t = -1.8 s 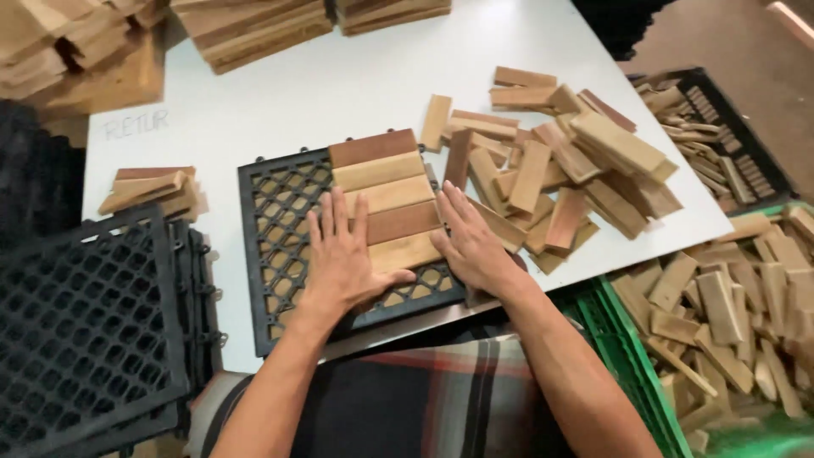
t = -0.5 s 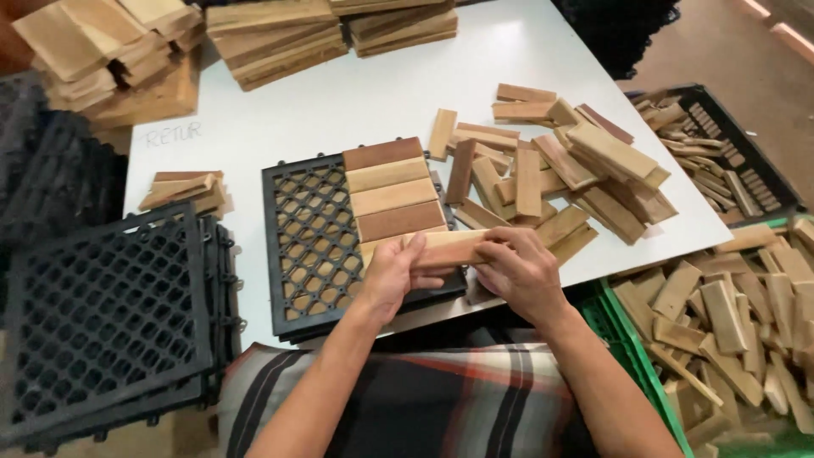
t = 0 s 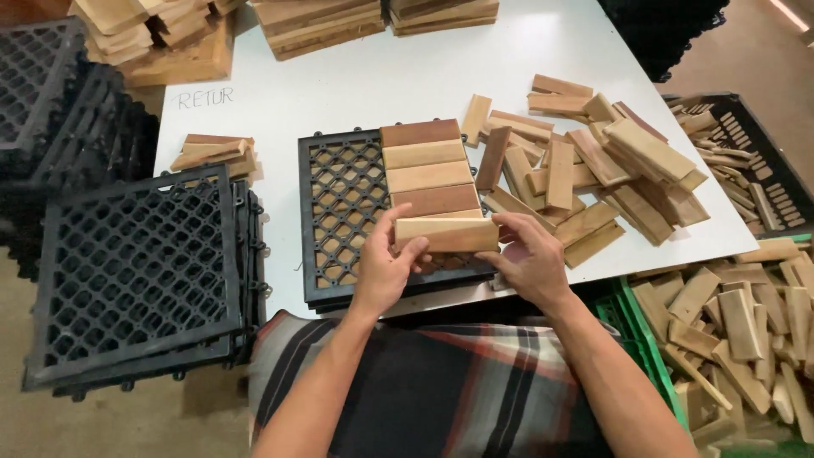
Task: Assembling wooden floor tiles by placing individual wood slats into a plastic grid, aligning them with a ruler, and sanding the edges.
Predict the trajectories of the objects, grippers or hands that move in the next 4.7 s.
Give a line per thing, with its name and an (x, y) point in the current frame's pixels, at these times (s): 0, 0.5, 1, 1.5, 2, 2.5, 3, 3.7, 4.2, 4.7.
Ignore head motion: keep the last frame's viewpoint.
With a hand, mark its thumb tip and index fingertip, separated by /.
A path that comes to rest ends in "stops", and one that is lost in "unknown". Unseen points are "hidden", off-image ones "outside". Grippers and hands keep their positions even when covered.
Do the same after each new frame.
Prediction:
two-tone pinkish wood slat: (446, 234) (447, 258) (447, 257) (447, 253) (448, 261) (448, 261) (449, 263) (458, 250) stops
pale wood slat: (429, 177) (429, 177) (429, 177) (429, 177) (429, 177) (429, 177) (429, 177) (429, 177) (430, 176) (446, 176)
left hand: (424, 238)/(408, 204) (422, 270)/(403, 247) (423, 280)/(398, 245) (456, 260)/(423, 216) (440, 174)/(414, 139) (443, 195)/(420, 162) (463, 293)/(440, 246) (446, 269)/(425, 217) (415, 189)/(394, 179) (447, 204)/(430, 187)
right hand: (478, 252)/(495, 216) (479, 276)/(488, 242) (479, 271)/(494, 235) (452, 260)/(463, 217) (436, 183)/(441, 149) (435, 196)/(439, 161) (462, 295)/(455, 251) (470, 270)/(478, 216) (469, 187)/(476, 174) (480, 170)/(489, 149)

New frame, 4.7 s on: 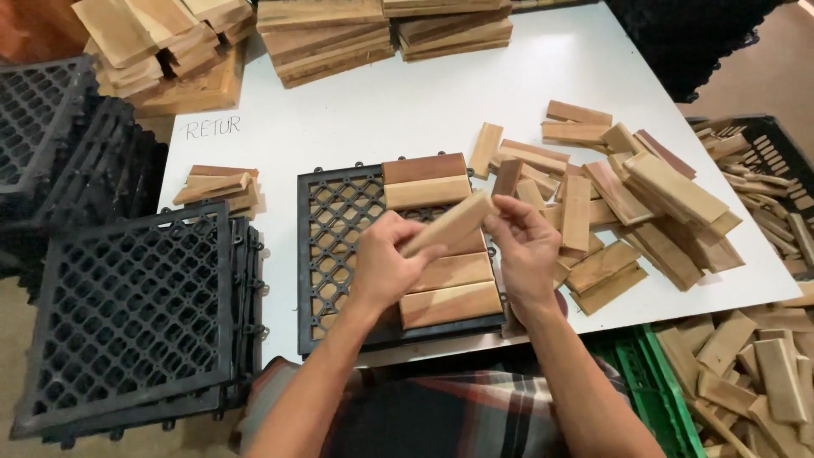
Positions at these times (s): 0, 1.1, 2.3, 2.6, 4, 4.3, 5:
pale wood slat: (448, 225) (503, 249) (479, 252) (473, 251) (448, 250) (433, 260) (428, 261)
round maroon sanding disc with white back: hidden (532, 302) (532, 299) (548, 272) (502, 238) (501, 239) (527, 241)
left hand: (449, 253)/(432, 234) (496, 269)/(489, 259) (478, 267)/(472, 260) (470, 272)/(458, 268) (449, 253)/(453, 254) (439, 240)/(454, 244) (430, 242)/(443, 243)
right hand: (485, 217)/(496, 195) (529, 316)/(566, 293) (536, 310)/(560, 288) (539, 272)/(543, 263) (509, 239)/(490, 213) (499, 243)/(489, 220) (529, 247)/(526, 229)

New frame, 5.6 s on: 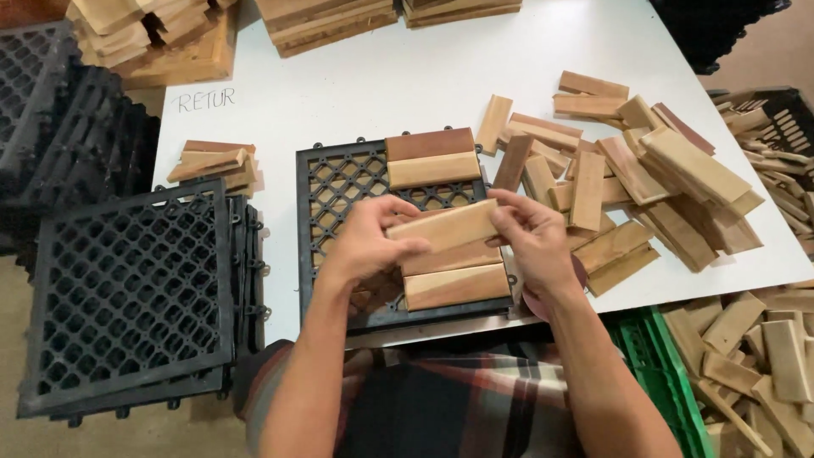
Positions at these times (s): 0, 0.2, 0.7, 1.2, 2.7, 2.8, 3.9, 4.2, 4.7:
pale wood slat: (443, 228) (444, 214) (440, 205) (416, 204) (422, 194) (411, 194) (411, 188) stops
round maroon sanding disc with white back: (575, 271) (575, 271) (575, 271) (556, 277) (472, 198) (478, 202) (491, 199) (473, 196) (462, 206)
left hand: (433, 248)/(419, 213) (418, 222)/(404, 199) (407, 206)/(387, 186) (435, 204)/(428, 202) (470, 223)/(447, 197) (454, 214)/(434, 194) (452, 211)/(433, 188) (453, 208)/(434, 184) (461, 213)/(443, 186)
right hand: (495, 211)/(493, 189) (497, 197)/(497, 180) (504, 181)/(489, 179) (564, 255)/(581, 245) (481, 145)/(470, 194) (499, 142)/(483, 189) (498, 132)/(497, 184) (490, 138)/(484, 182) (478, 143)/(481, 196)

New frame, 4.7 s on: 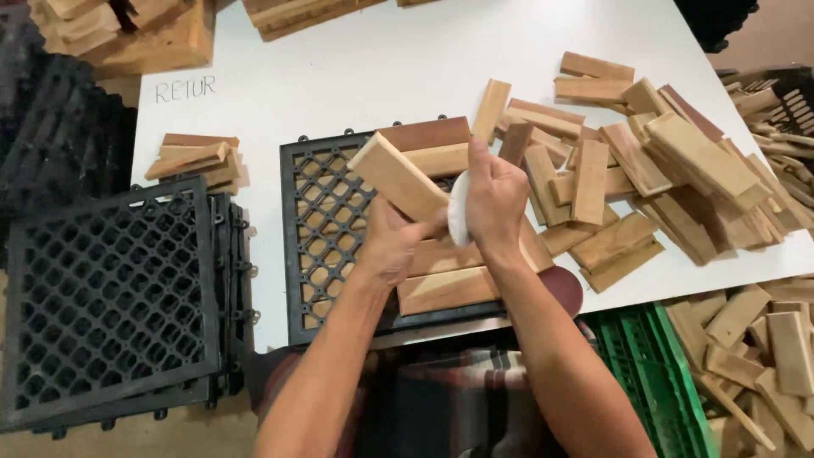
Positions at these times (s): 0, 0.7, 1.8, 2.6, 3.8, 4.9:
pale wood slat: (402, 182) (378, 184) (381, 189) (425, 184) (429, 189) (453, 197)
round maroon sanding disc with white back: (460, 210) (476, 210) (526, 267) stops
left hand: (460, 212)/(441, 183) (429, 197)/(412, 179) (410, 187)/(403, 181) (390, 200)/(380, 178) (403, 199)/(396, 194) (453, 302)/(389, 210)
right hand: (478, 138)/(482, 194) (480, 195)/(482, 179) (527, 203)/(542, 191) (481, 186)/(487, 166) (482, 186)/(491, 182) (463, 317)/(500, 209)

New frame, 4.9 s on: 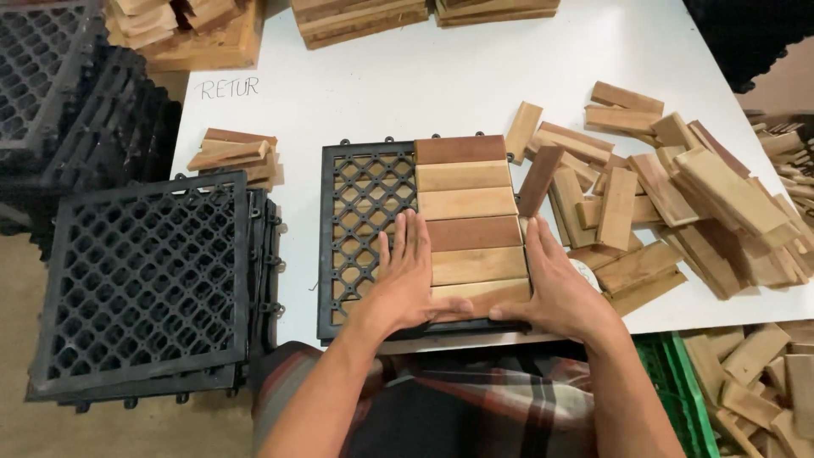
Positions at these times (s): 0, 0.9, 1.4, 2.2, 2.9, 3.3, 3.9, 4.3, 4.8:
round maroon sanding disc with white back: (582, 275) (561, 287) (588, 296) stops
metal try square with red handle: (481, 340) (481, 340) (488, 339) (487, 339) (583, 195) (472, 211) (463, 232) (486, 235) (482, 235)
left hand: (481, 311)/(422, 217) (505, 283)/(467, 212) (524, 245)/(484, 187) (523, 310)/(495, 194) (515, 239)/(489, 192) (453, 165)/(464, 150) (466, 167)/(476, 191) (471, 126)/(462, 106) (471, 125)/(476, 127)
right hand: (489, 327)/(531, 224) (539, 319)/(550, 266) (531, 294)/(536, 294) (562, 330)/(562, 306) (585, 235)/(596, 247) (497, 265)/(496, 254) (458, 299)/(467, 265) (495, 301)/(503, 329) (494, 306)/(517, 350)

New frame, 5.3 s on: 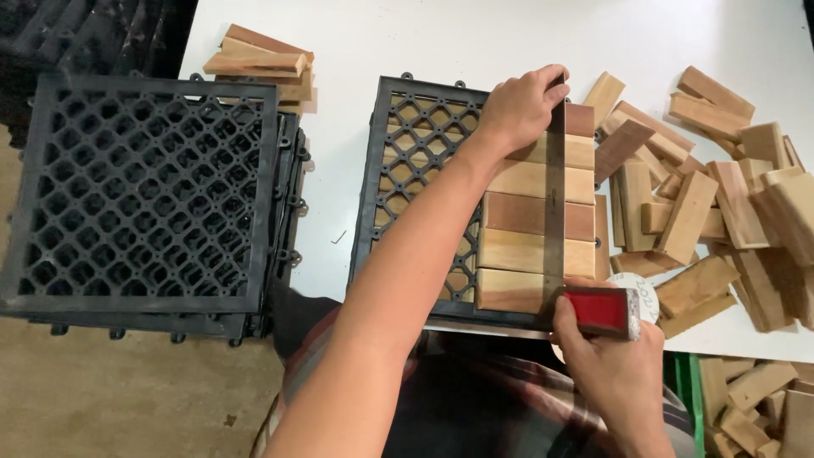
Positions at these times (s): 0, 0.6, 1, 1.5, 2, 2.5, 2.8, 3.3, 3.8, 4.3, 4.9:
tan wood slat: (686, 218) (686, 218) (686, 218) (686, 218) (686, 218) (698, 209) (701, 204) (485, 163) (426, 121) (427, 76) (449, 158)
round maroon sanding disc with white back: (636, 296) (636, 296) (636, 296) (636, 296) (636, 296) (636, 296) (636, 296) (636, 296) (636, 296) (627, 297) (617, 298)
metal try square with red handle: (558, 219) (591, 221) (586, 241) (510, 325) (493, 324) stops
left hand: (567, 85)/(565, 83) (558, 96)/(555, 51) (554, 184)/(541, 126) (550, 178)/(540, 123) (578, 178)/(564, 114) (678, 273)/(680, 230) (672, 182)/(679, 124) (428, 158)/(408, 141) (382, 126)/(366, 94) (396, 69)/(341, 38) (471, 177)/(452, 159)
right hand: (568, 302)/(566, 289) (617, 288)/(603, 331) (605, 312)/(606, 290) (568, 333)/(581, 297) (625, 320)/(605, 269) (657, 232)/(689, 227) (728, 223)/(696, 218) (510, 229)/(548, 146) (459, 156)/(476, 112) (468, 129)/(498, 64) (628, 297)/(652, 277)

